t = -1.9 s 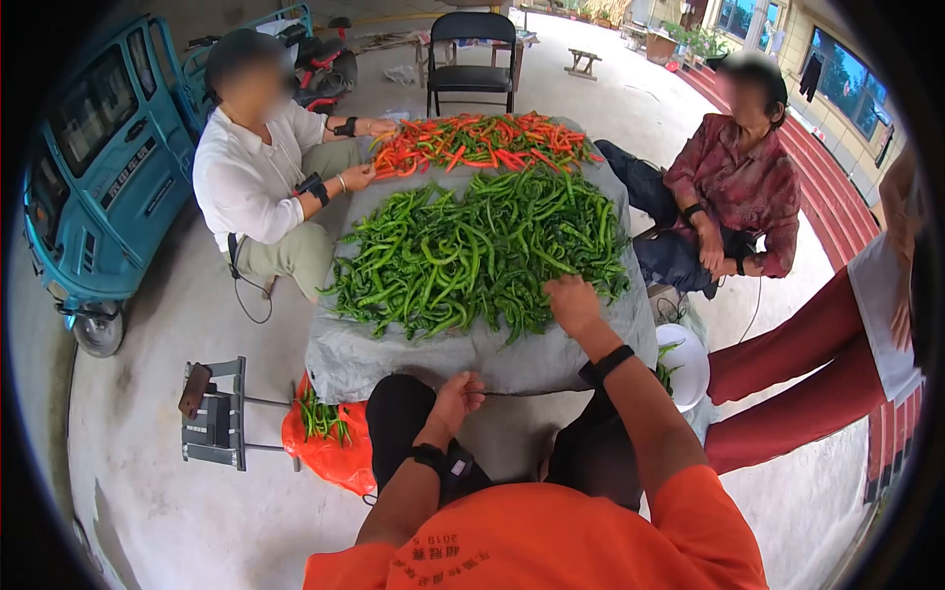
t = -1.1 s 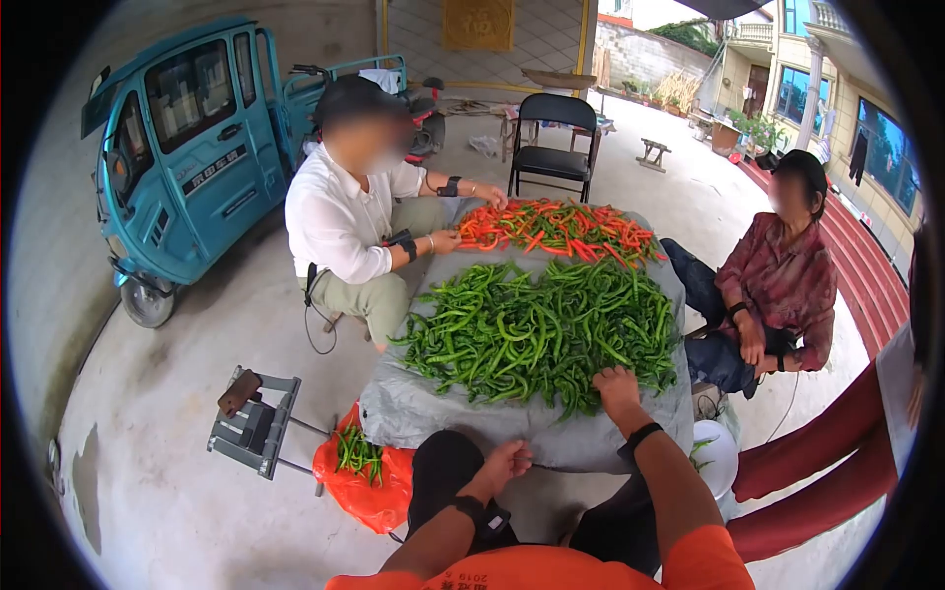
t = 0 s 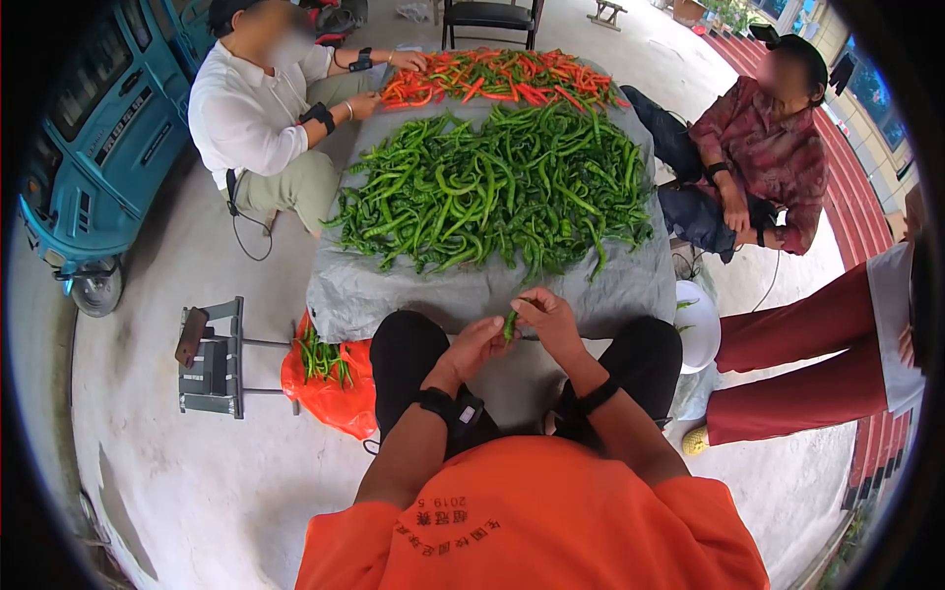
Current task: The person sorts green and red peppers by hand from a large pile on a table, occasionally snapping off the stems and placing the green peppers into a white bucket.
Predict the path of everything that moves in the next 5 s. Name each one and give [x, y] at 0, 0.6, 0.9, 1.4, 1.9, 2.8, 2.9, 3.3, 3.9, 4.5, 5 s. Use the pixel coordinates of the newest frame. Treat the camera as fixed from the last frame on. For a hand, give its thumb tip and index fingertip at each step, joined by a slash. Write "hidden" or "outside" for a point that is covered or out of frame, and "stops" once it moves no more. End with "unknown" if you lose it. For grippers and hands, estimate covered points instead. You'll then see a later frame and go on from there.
small green pepper: [509, 324] [509, 326] [513, 336] [525, 326] [691, 303] hidden hidden hidden hidden hidden hidden
left hand: [502, 320]/[515, 322] [503, 325]/[515, 328] [509, 329]/[520, 333] [507, 328]/[516, 328] [491, 320]/[495, 318] stops
right hand: [518, 301]/[518, 303] [518, 319]/[512, 317] [519, 322]/[518, 322] [534, 319]/[533, 312] [707, 297]/[715, 288] [540, 289]/[538, 268] [539, 283]/[536, 264] [529, 255]/[546, 244] [539, 245]/[543, 242] [561, 196]/[565, 196] [558, 194]/[559, 198]

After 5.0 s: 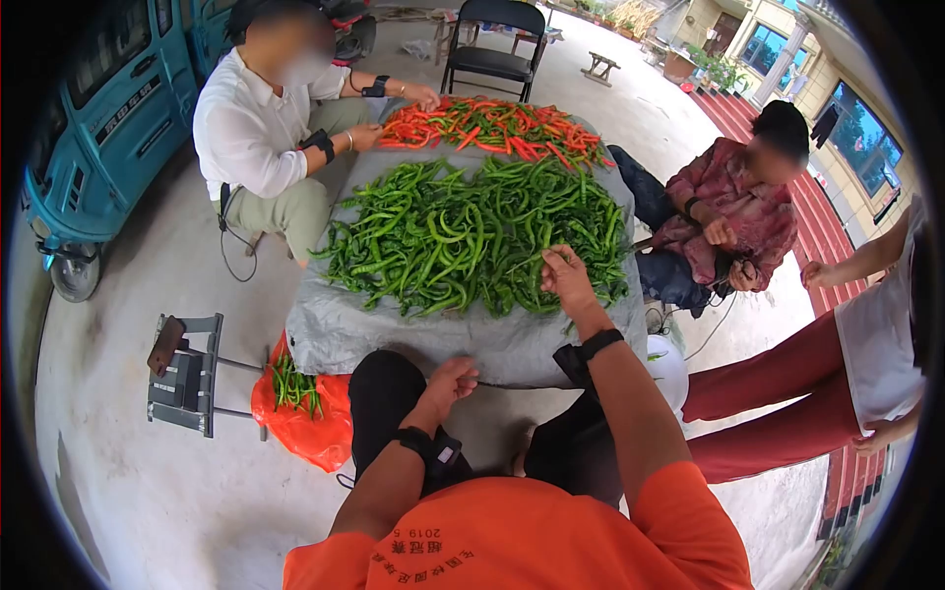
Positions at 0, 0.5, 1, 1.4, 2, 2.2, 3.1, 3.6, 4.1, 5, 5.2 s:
slender green pepper: [537, 261] [470, 345] [479, 355] [481, 373] [486, 372] [487, 372] [513, 376] [657, 362] hidden hidden hidden
curved dark green pepper: hidden [489, 386] [541, 278] hidden hidden hidden hidden hidden hidden hidden hidden
left hand: [464, 361]/[471, 360] [469, 355]/[480, 348] [484, 369]/[490, 371] [492, 387]/[498, 385] [494, 389]/[497, 387] [492, 382]/[490, 383] [489, 373]/[498, 377] [477, 367]/[483, 366] [475, 367]/[480, 366] [468, 361]/[474, 361] [469, 361]/[475, 361]
right hand: [545, 251]/[545, 254] [480, 359]/[484, 355] [531, 283]/[530, 274] [483, 364]/[487, 363] [490, 379]/[492, 375] [492, 377]/[492, 369] [537, 364]/[538, 358] [657, 365]/[667, 357] [543, 338]/[541, 322] [550, 286]/[552, 281] [544, 304]/[546, 300]

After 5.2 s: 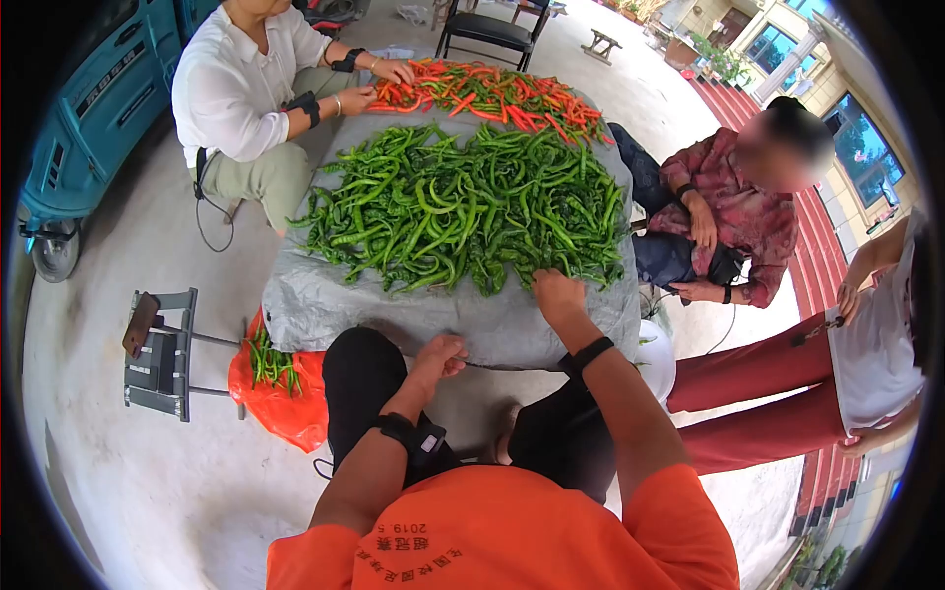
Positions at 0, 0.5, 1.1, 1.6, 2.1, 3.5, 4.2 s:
short green pepper: hidden hidden hidden hidden hidden [540, 277] [474, 352]
left hand: [456, 342]/[461, 342] [455, 341]/[459, 342] [455, 340]/[458, 340] [454, 340]/[458, 340] [455, 340]/[459, 340] [456, 341]/[461, 340] [471, 349]/[481, 350]
right hand: [537, 284]/[540, 280] [547, 262]/[546, 260] [546, 243]/[547, 231] [536, 266]/[543, 248] [535, 254]/[544, 244] [545, 272]/[547, 269] [485, 357]/[481, 357]

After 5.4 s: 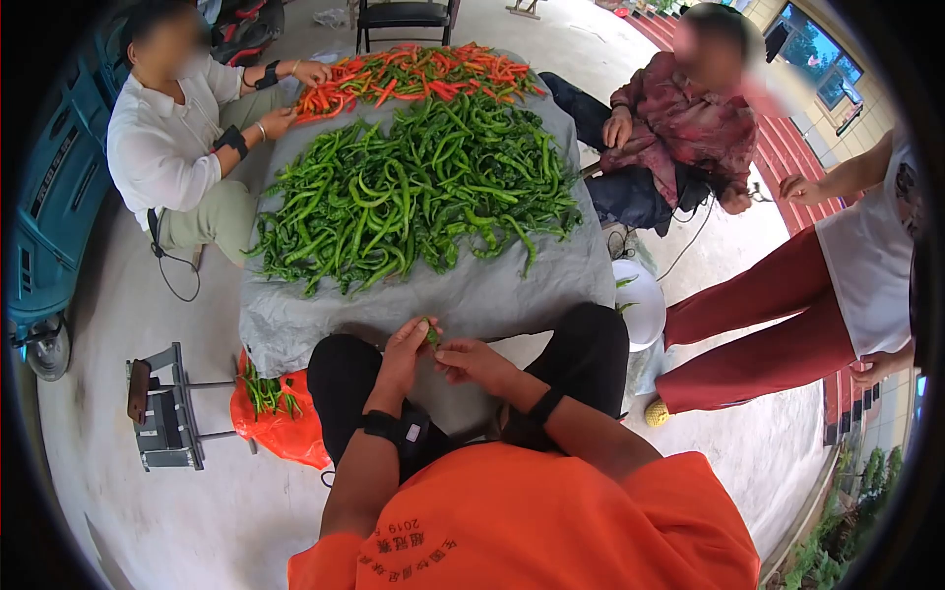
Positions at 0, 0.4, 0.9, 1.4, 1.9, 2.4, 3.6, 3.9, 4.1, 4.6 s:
short green pepper: [431, 336] [456, 314] [634, 275] hidden hidden hidden hidden hidden hidden hidden
left hand: [423, 323]/[436, 321] [418, 322]/[428, 317] [413, 324]/[423, 319] [402, 327]/[408, 320] [348, 297]/[321, 287] [362, 286]/[344, 264] [301, 256]/[290, 254] [302, 261]/[295, 254] [301, 261]/[297, 252] [290, 223]/[288, 220]
right hand: [440, 353]/[436, 355] [469, 336]/[461, 338] [637, 280]/[622, 275] [582, 306]/[582, 297] [599, 299]/[594, 297] [594, 295]/[588, 301] [588, 295]/[583, 302] stops

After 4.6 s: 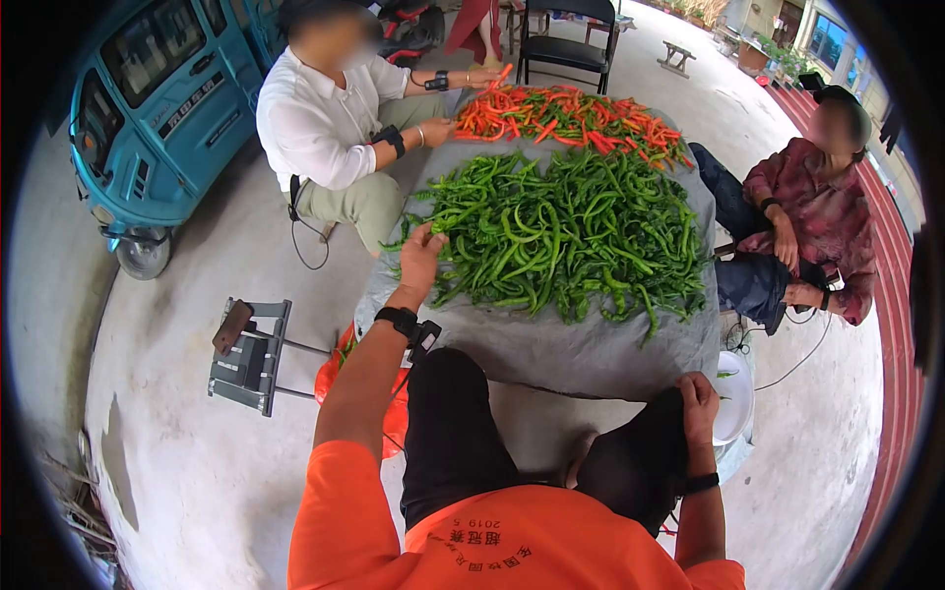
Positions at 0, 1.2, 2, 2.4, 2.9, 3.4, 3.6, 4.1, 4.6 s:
green pepper: [442, 226] [538, 215] hidden hidden hidden hidden hidden hidden hidden
small green pepper: hidden hidden hidden hidden hidden [679, 282] [640, 297] [601, 305] [601, 320]
left hand: [440, 235]/[438, 231] [542, 231]/[534, 226] [599, 319]/[602, 316] [580, 310]/[584, 309] [579, 293]/[585, 291] [598, 288]/[603, 288] [611, 289]/[617, 289] [601, 283]/[603, 291] [612, 309]/[606, 306]
right hand: [687, 379]/[683, 384] [701, 391]/[698, 392] [697, 384]/[690, 387] [708, 345]/[700, 348] [695, 286]/[697, 280] [690, 280]/[688, 282] [666, 294]/[658, 297] [614, 320]/[598, 322] [597, 339]/[591, 340]

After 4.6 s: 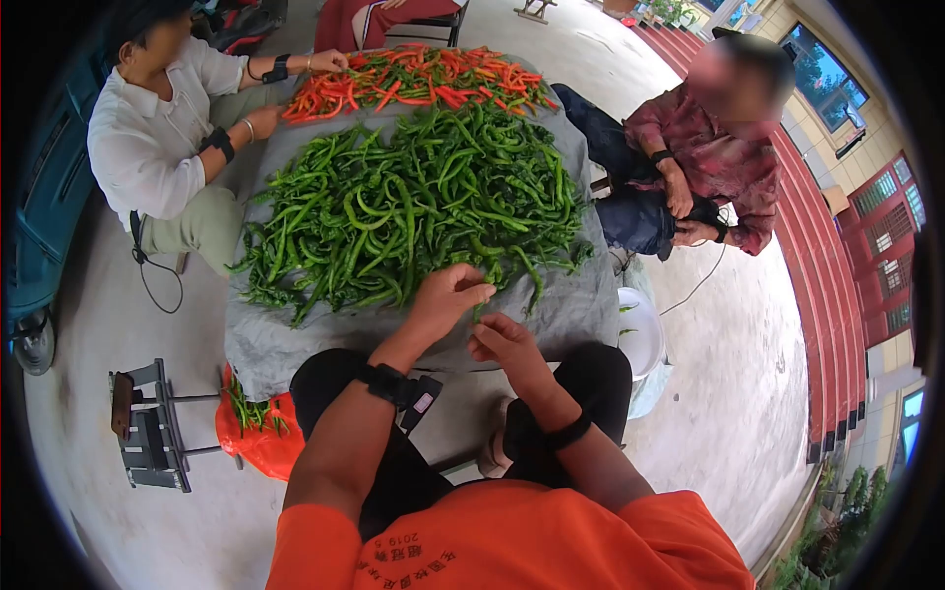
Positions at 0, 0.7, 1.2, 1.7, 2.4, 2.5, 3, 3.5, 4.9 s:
small green pepper: [480, 304] [647, 307] hidden hidden hidden hidden hidden hidden hidden
long green pepper: hidden hidden hidden hidden [455, 264] [455, 267] [469, 248] [476, 262] hidden
left hand: [490, 290]/[482, 286] [469, 279]/[472, 275] [472, 274]/[475, 269] [469, 262]/[472, 257] [443, 233]/[448, 242] [448, 236]/[447, 244] [454, 219]/[476, 222] [466, 224]/[479, 234] [475, 236]/[459, 211]
right hand: [481, 328]/[473, 328] [647, 301]/[636, 297] [526, 237]/[524, 219] [517, 216]/[519, 201] [460, 274]/[453, 277] [462, 280]/[454, 282] [490, 269]/[473, 275] [502, 287]/[484, 287] [642, 250]/[633, 246]

